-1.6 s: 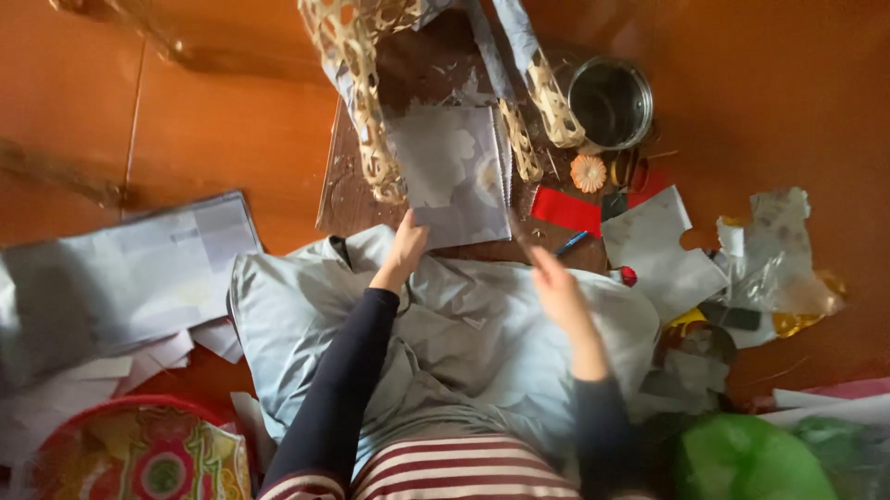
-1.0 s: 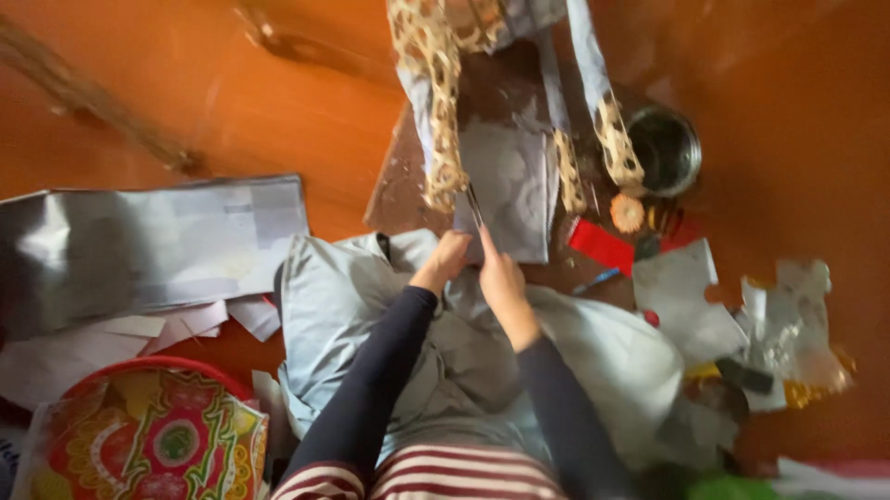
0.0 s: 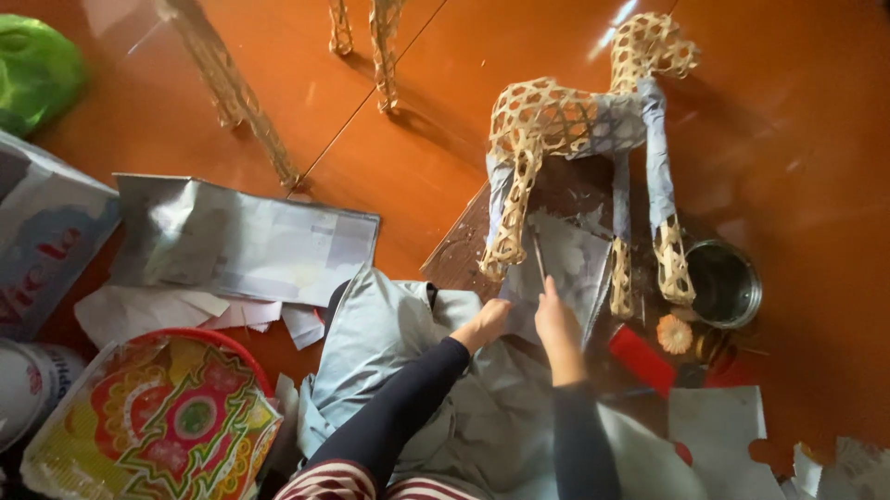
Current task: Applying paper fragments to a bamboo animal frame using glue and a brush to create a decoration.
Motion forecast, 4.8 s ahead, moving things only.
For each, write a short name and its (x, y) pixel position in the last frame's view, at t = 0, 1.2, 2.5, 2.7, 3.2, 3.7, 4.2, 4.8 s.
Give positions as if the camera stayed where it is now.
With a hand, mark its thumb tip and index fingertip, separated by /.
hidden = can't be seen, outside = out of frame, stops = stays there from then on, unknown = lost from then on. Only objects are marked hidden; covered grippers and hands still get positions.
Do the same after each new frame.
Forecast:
woven bamboo animal frame: (584, 125) (584, 125) (584, 125) (577, 124) (581, 135) (576, 169) stops
thin glue brush: (540, 260) (636, 265) (718, 313) stops
small grey paper piece: (559, 275) (559, 275) (558, 279) (555, 301) (568, 419) (510, 290) (511, 274) (504, 270)
left hand: (513, 313)/(512, 317) (513, 325)/(518, 315) (527, 304)/(531, 316) (477, 243)/(500, 256) (532, 272)/(543, 272) (444, 210)/(457, 203) (519, 219)/(526, 192) (518, 211)/(519, 179)
right hand: (540, 298)/(549, 280) (620, 308)/(635, 295) (565, 324)/(565, 317) (613, 341)/(607, 331) (596, 354)/(577, 344) (529, 192)/(532, 196) (532, 189)/(532, 189) (513, 226)/(525, 205)

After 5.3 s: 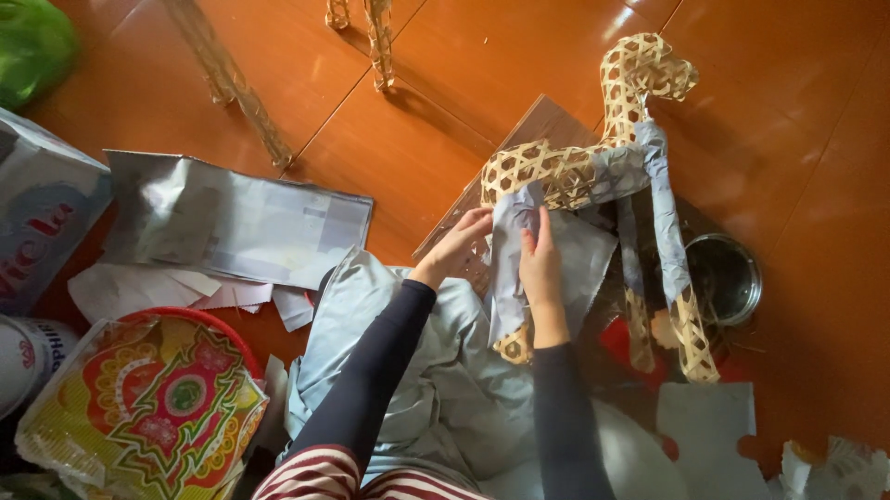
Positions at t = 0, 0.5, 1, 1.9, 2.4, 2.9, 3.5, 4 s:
woven bamboo animal frame: (587, 175) (591, 177) (592, 184) (597, 177) (612, 190) (613, 190) (592, 195) (589, 183)
small grey paper piece: (512, 267) (514, 260) (513, 253) (521, 242) (502, 257) (501, 241) (514, 249) (528, 240)
left hand: (486, 218)/(495, 211) (489, 221)/(484, 214) (545, 260)/(526, 235) (545, 271)/(539, 230) (552, 286)/(557, 265) (527, 266)/(547, 276) (532, 255)/(514, 237) (521, 245)/(521, 233)
right hand: (525, 229)/(540, 203) (531, 232)/(559, 221) (520, 267)/(526, 239) (520, 340)/(551, 302) (565, 285)/(563, 273) (529, 269)/(529, 259) (543, 323)/(512, 317) (528, 373)/(519, 337)

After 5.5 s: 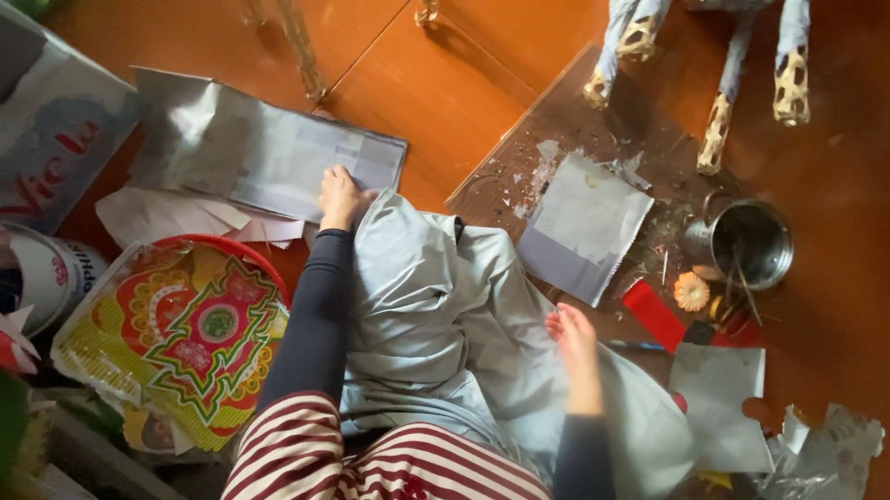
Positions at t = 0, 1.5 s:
long grey paper sheet: (267, 146) (594, 237)
left hand: (365, 185)/(345, 170) (511, 203)/(517, 188)
right hand: (563, 311)/(558, 303) (646, 302)/(668, 295)

